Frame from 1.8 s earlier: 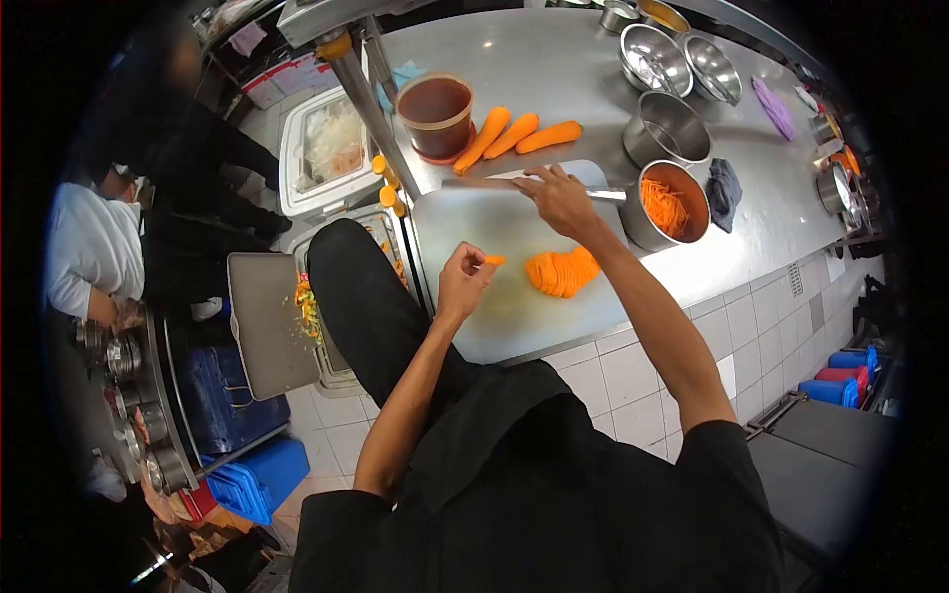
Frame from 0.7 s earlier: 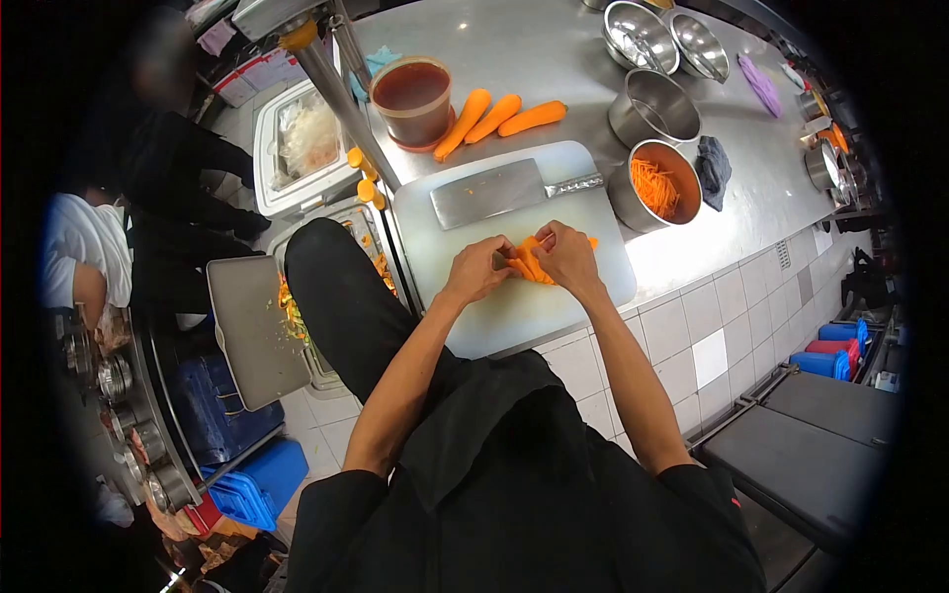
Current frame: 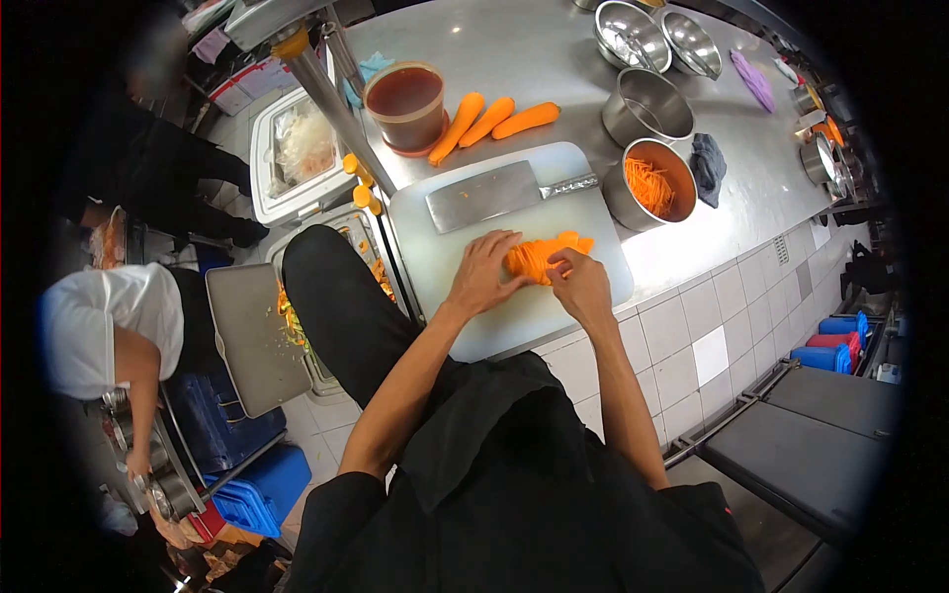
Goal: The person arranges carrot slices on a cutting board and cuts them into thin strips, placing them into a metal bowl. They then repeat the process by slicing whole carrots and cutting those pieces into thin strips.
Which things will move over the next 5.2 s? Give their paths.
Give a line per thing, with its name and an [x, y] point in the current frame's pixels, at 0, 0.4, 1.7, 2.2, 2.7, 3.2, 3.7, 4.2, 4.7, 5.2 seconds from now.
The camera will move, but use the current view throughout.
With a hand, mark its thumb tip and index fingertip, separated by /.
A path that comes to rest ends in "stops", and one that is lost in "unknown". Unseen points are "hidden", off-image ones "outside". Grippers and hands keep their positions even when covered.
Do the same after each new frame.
pile of carrot slices: [544, 256] [558, 259] [560, 257] [554, 262] [549, 262] [543, 265] [550, 262] [536, 272] [528, 267] [546, 261]
small carrot piece: hidden hidden hidden hidden hidden hidden [468, 310] [481, 300] [496, 289] [512, 279]
left hand: [526, 279]/[519, 240] [559, 298]/[560, 240] [586, 270]/[587, 237] [585, 269]/[581, 231] [496, 282]/[501, 266] [483, 290]/[480, 276] [470, 310]/[463, 300] [478, 301]/[476, 290] [500, 285]/[496, 277] [508, 279]/[504, 269]
right hand: [555, 271]/[556, 261] [594, 279]/[597, 274] [596, 254]/[595, 240] [595, 256]/[592, 244] [539, 297]/[536, 276] [511, 287]/[501, 278] [504, 292]/[498, 281] [532, 266]/[529, 253] [525, 275]/[530, 266] [524, 297]/[526, 282]

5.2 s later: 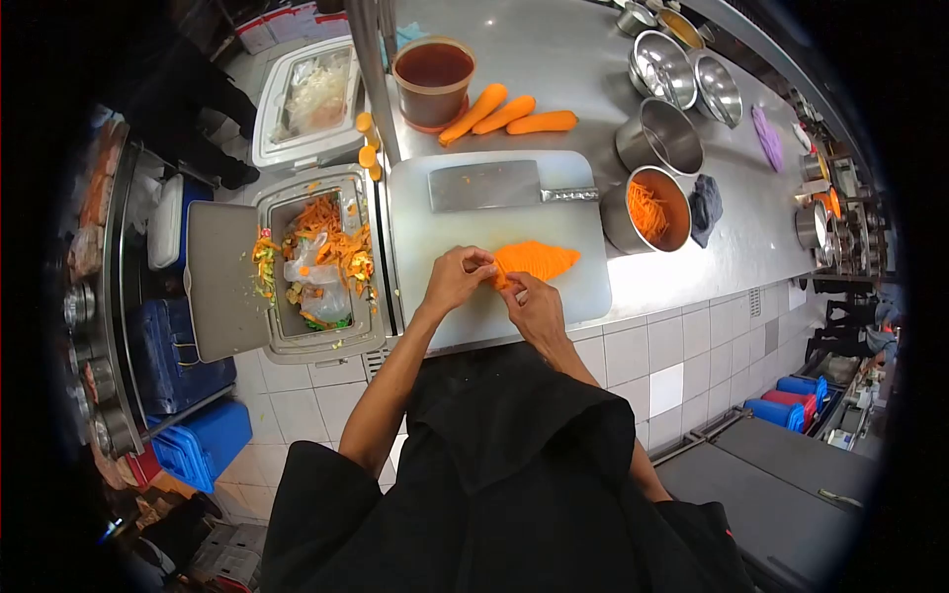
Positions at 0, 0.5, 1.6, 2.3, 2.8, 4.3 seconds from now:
steel cleaver: [507, 187] [507, 187] [507, 187] [507, 187] [509, 187] [602, 252]
pile of carrot slices: [534, 261] [530, 262] [547, 264] [549, 261] [554, 264] [524, 261]
left hand: [492, 271]/[490, 260] [489, 288]/[489, 258] [546, 296]/[550, 244] [554, 287]/[561, 246] [556, 281]/[561, 247] [572, 260]/[571, 253]
right hand: [505, 292]/[509, 277] [507, 292]/[511, 278] outside [586, 237]/[590, 218] [550, 208]/[547, 183] [615, 291]/[620, 282]

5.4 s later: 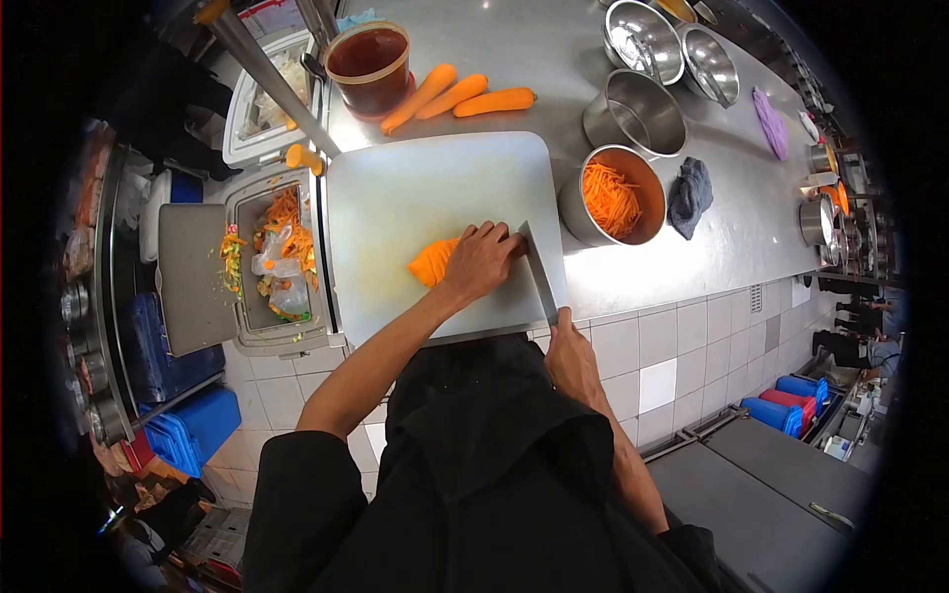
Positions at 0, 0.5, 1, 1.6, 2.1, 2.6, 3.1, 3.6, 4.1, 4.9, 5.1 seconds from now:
steel cleaver: [541, 282] [536, 280] [533, 275] [528, 280] [523, 279] [522, 274] [517, 273] [515, 276] [509, 270] [517, 273] [517, 282]
left hand: [515, 253]/[515, 243] [511, 253]/[511, 242] [505, 253]/[506, 241] [493, 260]/[500, 246] [492, 259]/[499, 246] [495, 259]/[496, 245] [494, 255]/[495, 239] [496, 260]/[485, 237] [507, 266]/[489, 238] [488, 255]/[495, 243] [488, 258]/[494, 245]
right hand: [559, 331]/[562, 325] [557, 337]/[558, 324] [552, 337]/[554, 324] [545, 352]/[547, 327] [542, 347]/[544, 326] [539, 342]/[541, 322] [536, 338]/[538, 317] [525, 337]/[534, 306] [520, 333]/[526, 309] [535, 339]/[537, 314] [535, 350]/[535, 330]

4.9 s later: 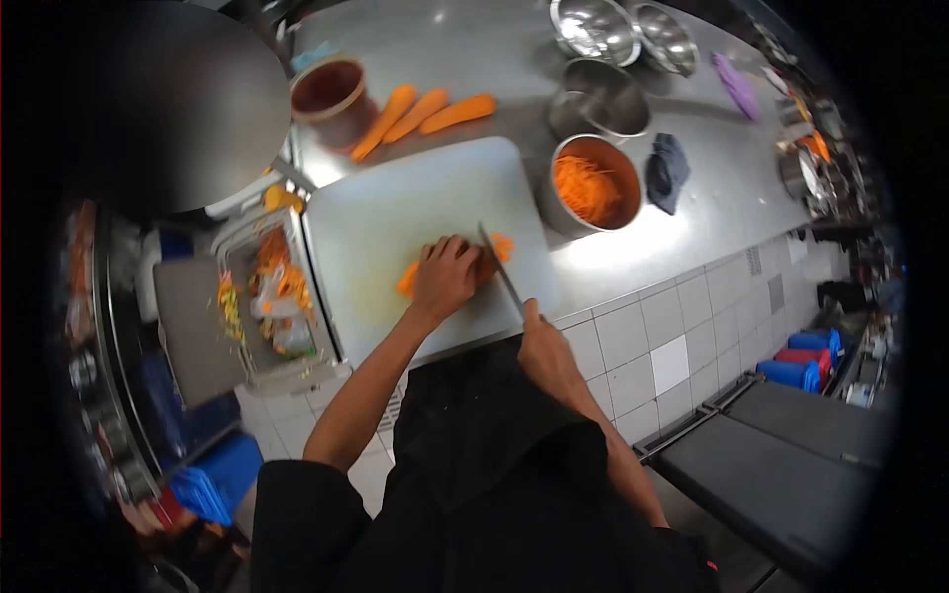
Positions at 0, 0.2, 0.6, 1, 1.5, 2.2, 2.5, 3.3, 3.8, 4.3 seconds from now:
steel cleaver: [504, 277] [505, 286] [504, 281] [504, 283] [500, 285] [493, 281] [493, 282] [486, 273] stops
left hand: [473, 264]/[477, 252] [474, 267]/[477, 253] [471, 269]/[474, 255] [469, 266]/[474, 252] [471, 269]/[471, 253] [471, 269]/[467, 257] stops
right hand: [531, 338]/[529, 314] [533, 349]/[530, 330] [529, 344]/[526, 322] [532, 344]/[530, 323] [527, 350]/[526, 327] [518, 344]/[517, 321] [519, 349]/[519, 326] [514, 331]/[512, 316] [511, 342]/[510, 319] [507, 342]/[507, 317]

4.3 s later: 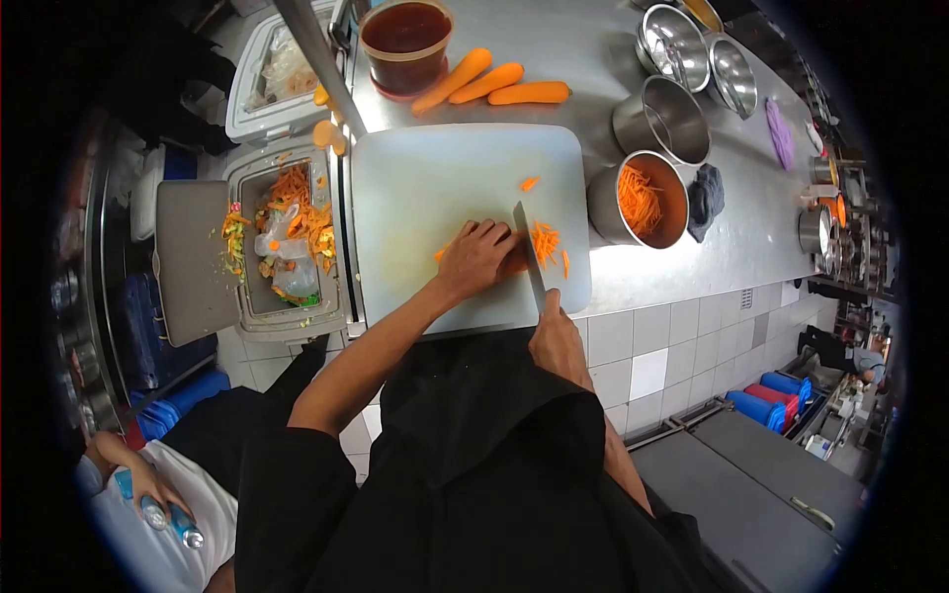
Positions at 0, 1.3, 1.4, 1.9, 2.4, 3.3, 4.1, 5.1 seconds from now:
right hand: [543, 334]/[548, 310] [538, 335]/[543, 311] [539, 341]/[544, 315] [540, 343]/[544, 321] [534, 336]/[539, 311] [533, 344]/[538, 325] [536, 341]/[543, 318] [523, 341]/[529, 318]

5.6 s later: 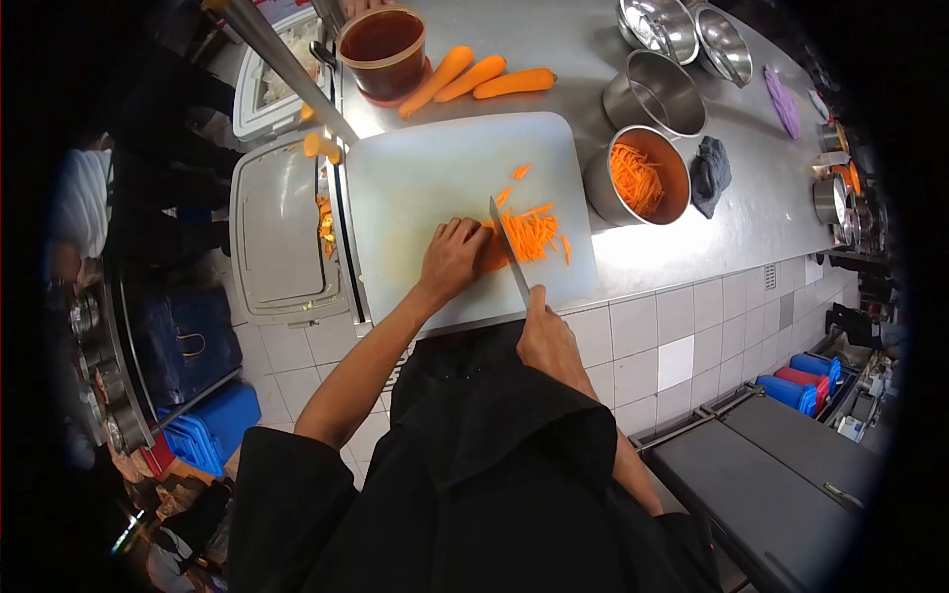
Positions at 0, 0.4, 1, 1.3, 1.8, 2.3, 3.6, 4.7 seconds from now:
steel cleaver: [512, 258] [505, 251] [505, 262] [506, 262] [501, 258] [496, 257] [497, 261] [485, 260]
left hand: [479, 245]/[486, 233] [475, 251]/[485, 234] [474, 249]/[483, 229] [474, 250]/[484, 229] [473, 247]/[481, 229] [469, 245]/[476, 230] [466, 255]/[476, 237] [460, 257]/[464, 235]
right hand: [533, 329]/[537, 309] [520, 317]/[525, 295] [522, 327]/[526, 304] [528, 336]/[532, 309] [521, 331]/[524, 307] [516, 332]/[518, 308] [519, 336]/[521, 312] [505, 323]/[506, 298]

